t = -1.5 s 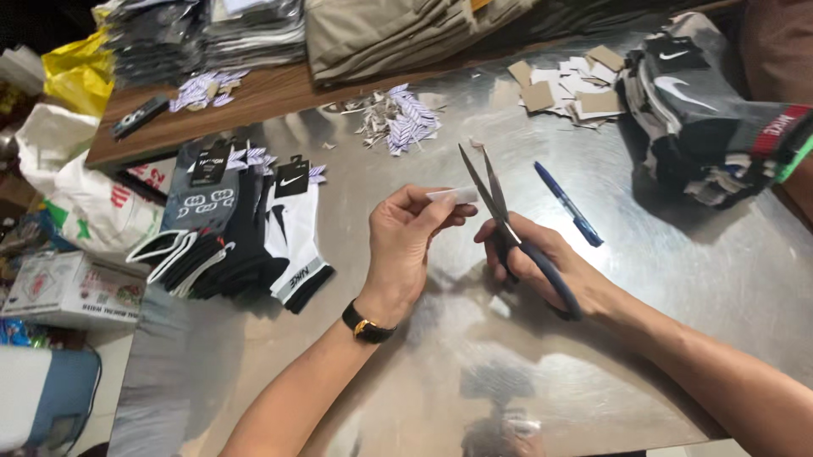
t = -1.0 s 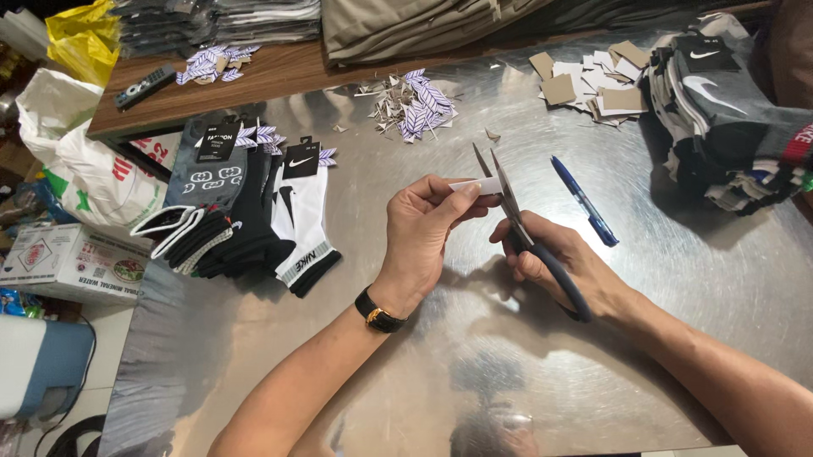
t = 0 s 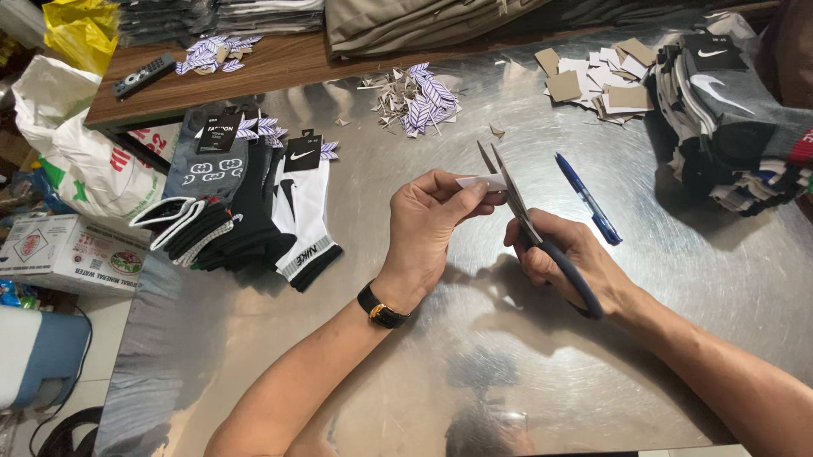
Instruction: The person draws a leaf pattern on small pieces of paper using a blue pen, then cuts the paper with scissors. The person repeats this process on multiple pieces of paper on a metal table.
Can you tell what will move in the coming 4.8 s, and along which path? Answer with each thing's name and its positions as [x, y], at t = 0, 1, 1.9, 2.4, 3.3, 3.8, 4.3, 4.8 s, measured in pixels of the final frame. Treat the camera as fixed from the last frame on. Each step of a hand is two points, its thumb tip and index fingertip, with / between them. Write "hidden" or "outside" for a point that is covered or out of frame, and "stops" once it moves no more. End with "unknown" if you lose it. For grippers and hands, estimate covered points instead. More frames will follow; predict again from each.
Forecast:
black-handled scissors: [526, 225] [539, 237] [648, 194] [640, 184] stops
small white leaf-shaped paper piece: [486, 183] [482, 199] [440, 244] hidden hidden [430, 228] hidden hidden
left hand: [477, 187]/[477, 189] [474, 201]/[472, 197] [446, 234]/[438, 241] [454, 230]/[454, 220] [455, 234]/[461, 227] [442, 234]/[445, 220] [449, 239]/[450, 235] [474, 290]/[476, 281]
right hand: [527, 257]/[513, 249] [538, 270]/[532, 261] [637, 227]/[666, 181] [444, 126]/[463, 103] [393, 149]/[374, 132] [423, 139]/[420, 131] [450, 221]/[451, 222] [601, 182]/[613, 174]

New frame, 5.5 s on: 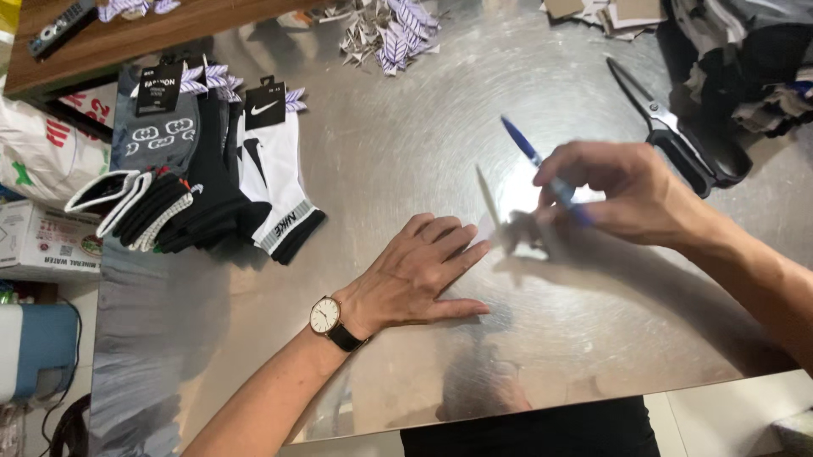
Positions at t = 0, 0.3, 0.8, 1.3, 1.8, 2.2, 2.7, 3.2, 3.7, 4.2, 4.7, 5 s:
blue pen: [547, 174] [550, 159] [566, 166] [555, 204] [553, 206] [555, 211] [556, 210] [559, 204] [556, 195] [559, 200] [565, 204] [569, 209]
small white leaf-shaped paper piece: [481, 236] [478, 232] [476, 223] [473, 218] [473, 217] [476, 216] [473, 220] [475, 220] [478, 226] stops
right hand: [561, 204]/[546, 188] [583, 130]/[531, 164] [525, 190]/[523, 194] [498, 225]/[510, 216] [496, 228]/[511, 217] [497, 230]/[510, 220] [500, 220]/[515, 211] [502, 211]/[518, 204] [502, 212]/[510, 206] [504, 217]/[514, 213] [508, 227]/[519, 219] [509, 230]/[522, 223]

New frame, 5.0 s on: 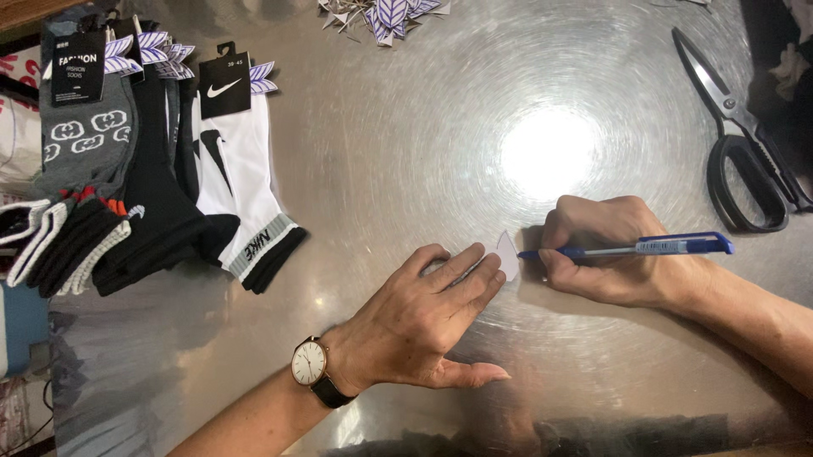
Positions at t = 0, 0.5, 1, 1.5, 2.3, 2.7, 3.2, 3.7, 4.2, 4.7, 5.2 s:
blue pen: [625, 250] [621, 262] [608, 248] [609, 253] [617, 245] [618, 245] [616, 241] [608, 240] [607, 244] [603, 257] [602, 270]
right hand: [542, 261]/[558, 254] [537, 280]/[557, 272] [537, 266]/[544, 259] [534, 271]/[548, 262] [539, 266]/[552, 258] [540, 265]/[555, 260] [535, 262]/[551, 256] [534, 254]/[545, 245] [535, 253]/[543, 244] [526, 272]/[536, 259] [524, 293]/[539, 276]

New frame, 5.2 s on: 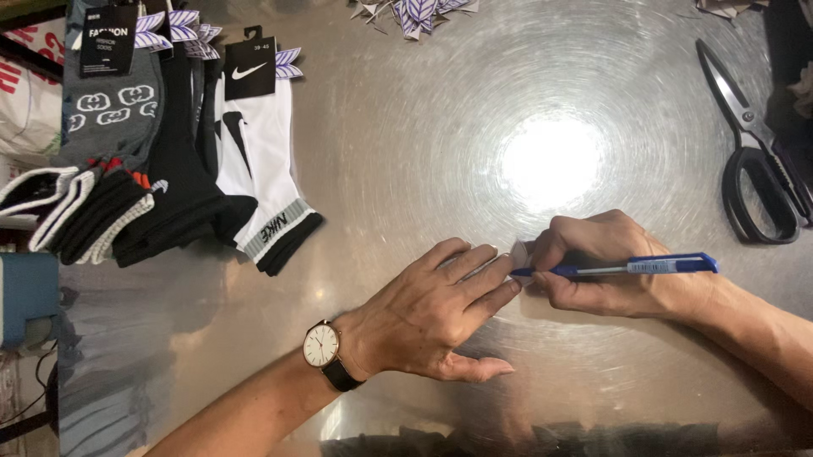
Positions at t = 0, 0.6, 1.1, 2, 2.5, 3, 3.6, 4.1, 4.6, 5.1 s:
blue pen: [614, 269] [615, 265] [627, 265] [618, 267] [620, 263] [620, 268] [626, 265] [624, 262] [626, 258] [635, 259]
left hand: [508, 375]/[506, 284] [470, 345]/[500, 289] stops
right hand: [535, 290]/[550, 274] [551, 293]/[562, 286] [549, 279]/[566, 269] [542, 281]/[559, 267] [541, 268]/[558, 256] [542, 279]/[560, 269] [550, 285]/[564, 274] [545, 281]/[562, 269] [545, 268]/[560, 259] [558, 277]/[571, 270]

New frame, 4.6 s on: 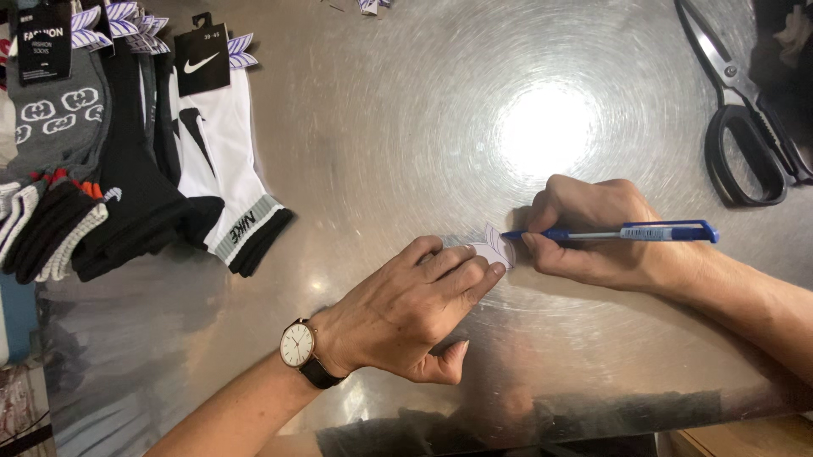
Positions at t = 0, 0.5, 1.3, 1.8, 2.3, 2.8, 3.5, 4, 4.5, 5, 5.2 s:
blue pen: [610, 235] [620, 235] [608, 237] [611, 241] [627, 214] [612, 229] [606, 224] [616, 235] [614, 241] [611, 233] [609, 232]
small white leaf-shaped paper piece: [493, 249] [493, 247] [490, 246] [489, 247] [502, 260] stops
left hand: [453, 343]/[493, 268] [453, 340]/[491, 267] [453, 341]/[490, 265] [453, 341]/[487, 267] [446, 340]/[487, 283] [448, 339]/[491, 287] [451, 341]/[488, 290] [446, 340]/[489, 287] [450, 339]/[489, 283] [453, 341]/[489, 284] [451, 342]/[485, 289]
right hand: [525, 249]/[540, 239] [541, 257]/[554, 249] [528, 255]/[543, 243] [535, 258]/[549, 249] [548, 242]/[562, 237] [536, 263]/[553, 256] [528, 249]/[541, 243] [546, 262]/[557, 259] [539, 269]/[553, 265] [532, 263]/[545, 257] [527, 257]/[542, 250]

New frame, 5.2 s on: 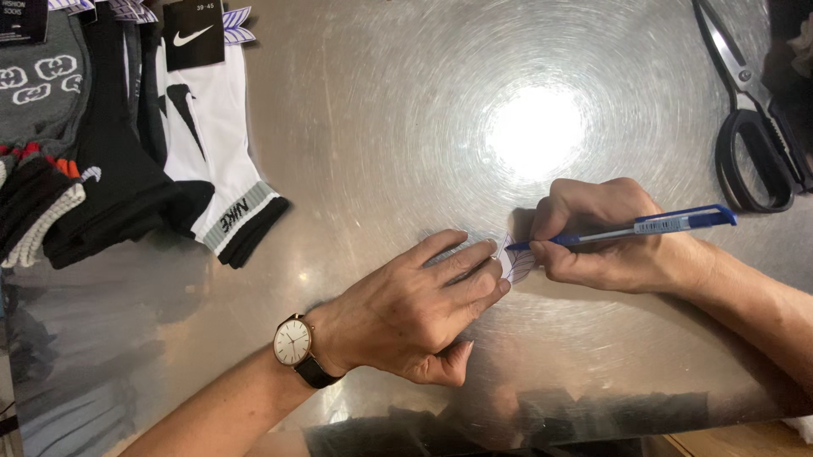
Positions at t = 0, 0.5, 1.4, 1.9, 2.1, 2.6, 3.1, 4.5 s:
blue pen: [622, 232] [634, 244] [622, 241] [628, 256] [629, 257] [622, 253] [636, 251] [622, 268]
small white leaf-shaped paper piece: [511, 260] [512, 258] [509, 257] [509, 258] [511, 256] [509, 255] [512, 252] [494, 255]
left hand: [456, 341]/[493, 287] [453, 340]/[493, 288] [451, 338]/[489, 290] [452, 337]/[489, 288] [453, 336]/[484, 290] [452, 336]/[478, 294] [450, 337]/[492, 285] [455, 333]/[478, 290]
right hand: [536, 255]/[551, 248] [549, 279]/[564, 280] [538, 265]/[552, 258] [543, 283]/[559, 276] [547, 282]/[565, 273] [537, 278]/[553, 269] [548, 277]/[566, 270] [542, 287]/[558, 278]

